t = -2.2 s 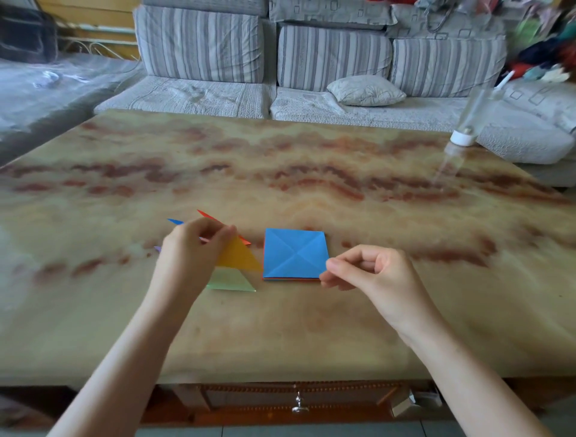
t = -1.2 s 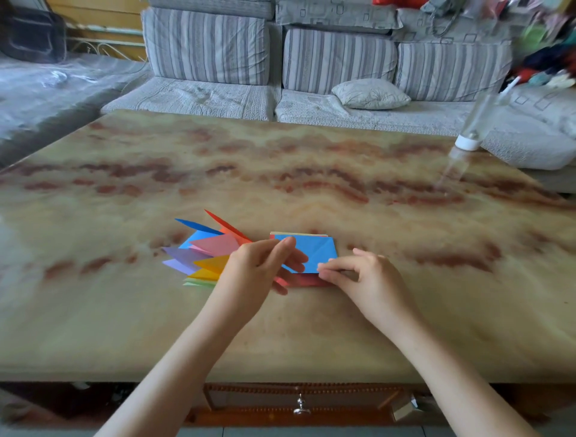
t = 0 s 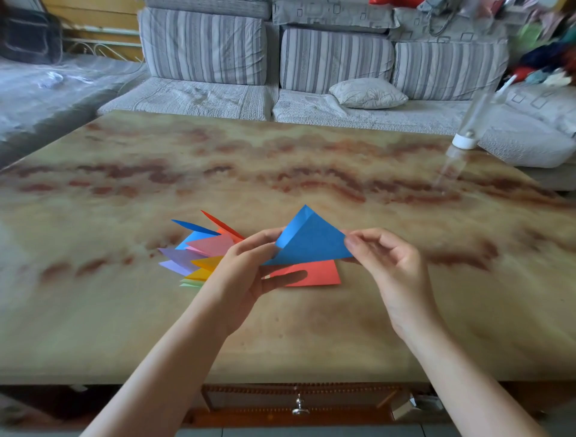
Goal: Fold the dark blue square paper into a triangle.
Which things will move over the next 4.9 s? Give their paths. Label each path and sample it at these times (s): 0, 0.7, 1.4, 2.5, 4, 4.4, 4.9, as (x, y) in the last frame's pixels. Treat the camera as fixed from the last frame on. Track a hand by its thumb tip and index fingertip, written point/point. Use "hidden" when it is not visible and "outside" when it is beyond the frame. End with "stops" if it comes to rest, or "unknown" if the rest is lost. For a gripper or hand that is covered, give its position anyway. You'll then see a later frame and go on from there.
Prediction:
dark blue paper: (308, 240) (310, 252) (311, 254) (311, 253) (314, 237) (336, 226) (362, 214)
left hand: (278, 250)/(302, 238) (312, 256)/(306, 243) (314, 258)/(313, 245) (320, 271)/(314, 259) (321, 258)/(317, 251) (308, 266)/(301, 256) (288, 264)/(284, 249)
right hand: (346, 241)/(344, 243) (332, 248)/(334, 239) (330, 248)/(335, 244) (335, 244)/(336, 244) (326, 252)/(322, 262) (345, 236)/(346, 245) (367, 224)/(369, 227)

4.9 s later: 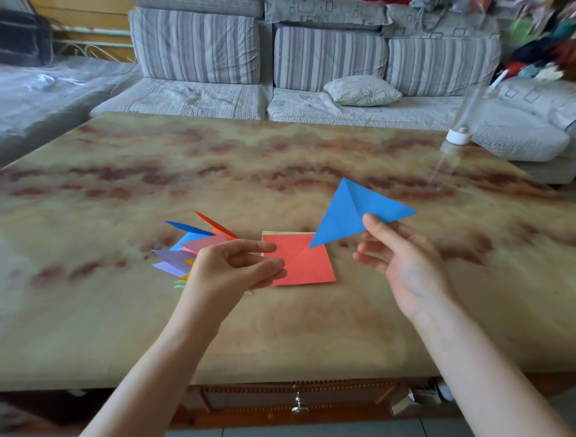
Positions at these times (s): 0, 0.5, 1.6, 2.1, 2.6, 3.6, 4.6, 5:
dark blue paper: (355, 211) (305, 269) (305, 273) (308, 273) (315, 270) (317, 258) (324, 268) (320, 264)
left hand: (283, 263)/(278, 248) (296, 253)/(299, 241) (286, 230)/(297, 226) (296, 246)/(292, 224) (292, 241)/(292, 230) (293, 244)/(296, 252) (307, 259)/(306, 262) (302, 253)/(301, 262)
right hand: (361, 221)/(362, 224) (314, 259)/(311, 260) (311, 263)/(311, 251) (304, 257)/(301, 254) (307, 254)/(306, 249) (322, 245)/(317, 245) (327, 239)/(317, 249) (324, 250)/(320, 255)

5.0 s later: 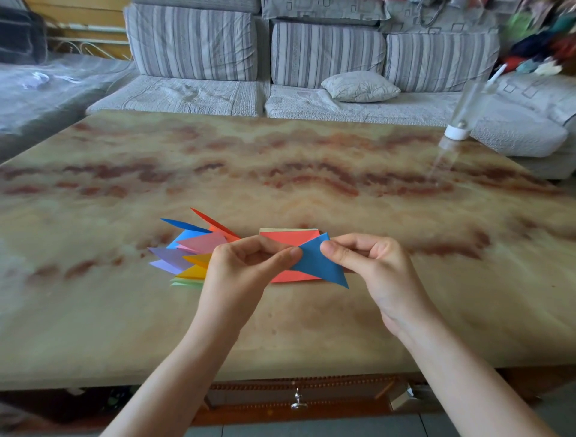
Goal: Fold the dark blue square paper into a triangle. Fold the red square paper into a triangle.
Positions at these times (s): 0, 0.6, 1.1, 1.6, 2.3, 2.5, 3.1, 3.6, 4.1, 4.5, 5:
dark blue paper: (318, 260) (306, 282) (294, 272) (289, 268) (281, 261) (303, 275) (267, 250) (282, 268) (217, 266) (211, 250) (211, 250)
red paper: (289, 240) (289, 240) (289, 240) (289, 240) (289, 240) (289, 240) (289, 240) (289, 240) (288, 256) (287, 250) (299, 230)
left hand: (299, 249)/(298, 258) (311, 250)/(315, 253) (295, 238)/(291, 253) (287, 231)/(282, 246) (276, 225)/(275, 242) (301, 239)/(298, 254) (256, 215)/(259, 232) (286, 238)/(286, 245) (204, 256)/(203, 241) (238, 225)/(241, 219) (258, 211)/(296, 247)
right hand: (322, 246)/(318, 251) (304, 259)/(300, 266) (305, 266)/(299, 275) (308, 272)/(302, 279) (332, 284)/(308, 264) (309, 258)/(307, 260) (311, 276)/(312, 282) (299, 270)/(301, 267) (299, 290)/(295, 258) (311, 266)/(307, 264) (341, 234)/(335, 228)

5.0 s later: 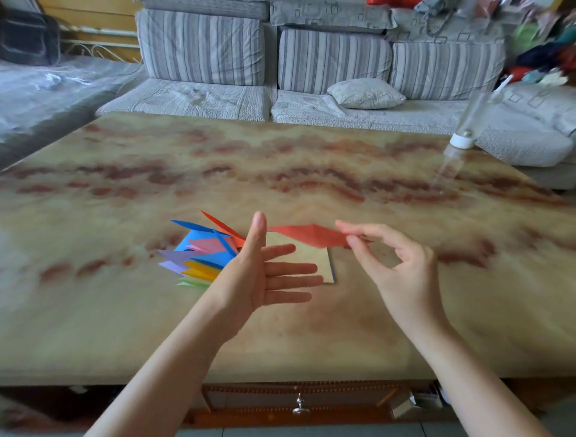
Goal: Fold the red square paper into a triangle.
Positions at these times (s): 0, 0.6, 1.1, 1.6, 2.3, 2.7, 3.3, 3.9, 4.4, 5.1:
red paper: (312, 236) (305, 243) (309, 254) (309, 254) (309, 254) (309, 252) (310, 254) (310, 246) (317, 238) (313, 235)
left hand: (268, 216)/(303, 251) (284, 255)/(301, 240) (317, 264)/(309, 238) (309, 269)/(311, 246) (308, 269)/(311, 247) (311, 267)/(313, 247) (312, 268)/(313, 251) (315, 269)/(312, 260) (319, 258)/(312, 253) (316, 256)/(312, 249)
right hand: (349, 240)/(343, 234) (340, 249)/(342, 249) (332, 248)/(336, 247) (332, 249)/(338, 243) (331, 249)/(332, 237) (321, 262)/(321, 259) (321, 261)/(322, 258) (330, 252)/(326, 251) (321, 259)/(316, 257) (343, 242)/(342, 239)

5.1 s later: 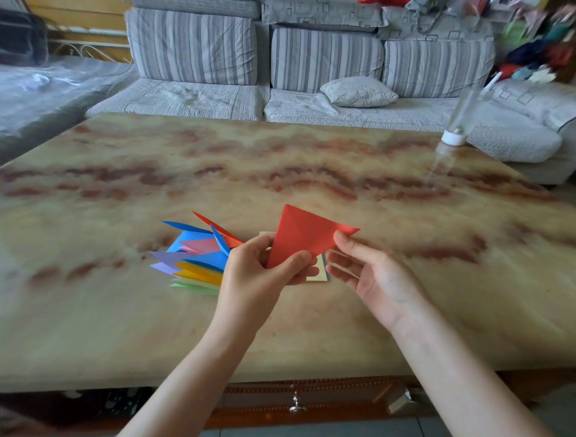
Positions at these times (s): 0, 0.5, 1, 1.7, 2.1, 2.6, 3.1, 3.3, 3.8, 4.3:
red paper: (303, 233) (286, 228) (310, 236) (369, 213) (309, 260) (289, 247) (312, 249) (310, 257) (305, 271) (311, 268)
left hand: (308, 254)/(304, 247) (293, 248)/(290, 243) (313, 260)/(304, 247) (276, 256)/(274, 246) (286, 232)/(293, 236) (275, 245)/(284, 236) (295, 247)/(311, 254) (288, 232)/(306, 246) (291, 243)/(288, 229) (291, 240)/(290, 232)
right hand: (334, 240)/(334, 237) (360, 220)/(349, 230) (314, 250)/(308, 249) (362, 224)/(364, 221) (316, 266)/(309, 262) (311, 266)/(304, 254) (323, 243)/(322, 234) (319, 249)/(319, 233) (303, 260)/(298, 254) (306, 256)/(302, 255)

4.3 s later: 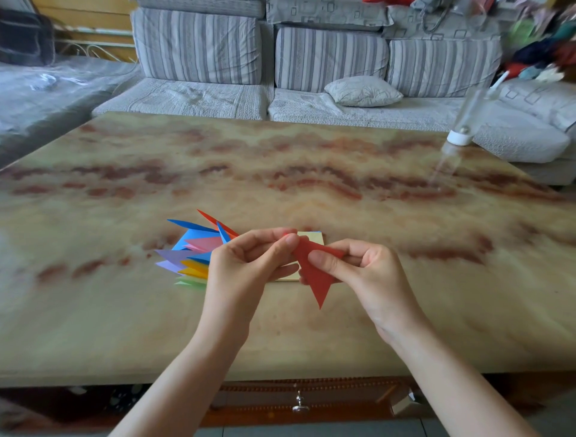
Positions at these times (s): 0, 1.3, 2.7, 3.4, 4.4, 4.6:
red paper: (316, 268) (320, 266) (307, 289) (286, 267) (201, 277) (187, 275)
beige paper: (311, 238) (311, 238) (311, 238) (311, 238) (289, 256) (291, 260)
left hand: (296, 239)/(295, 231) (303, 246)/(301, 248) (304, 254)/(303, 261) (283, 235)/(282, 246) (205, 246)/(182, 235) (208, 234)/(186, 228)
right hand: (312, 256)/(307, 254) (322, 245)/(316, 244) (302, 270)/(299, 275) (311, 281)/(305, 286) (298, 288)/(295, 261) (304, 286)/(302, 273)

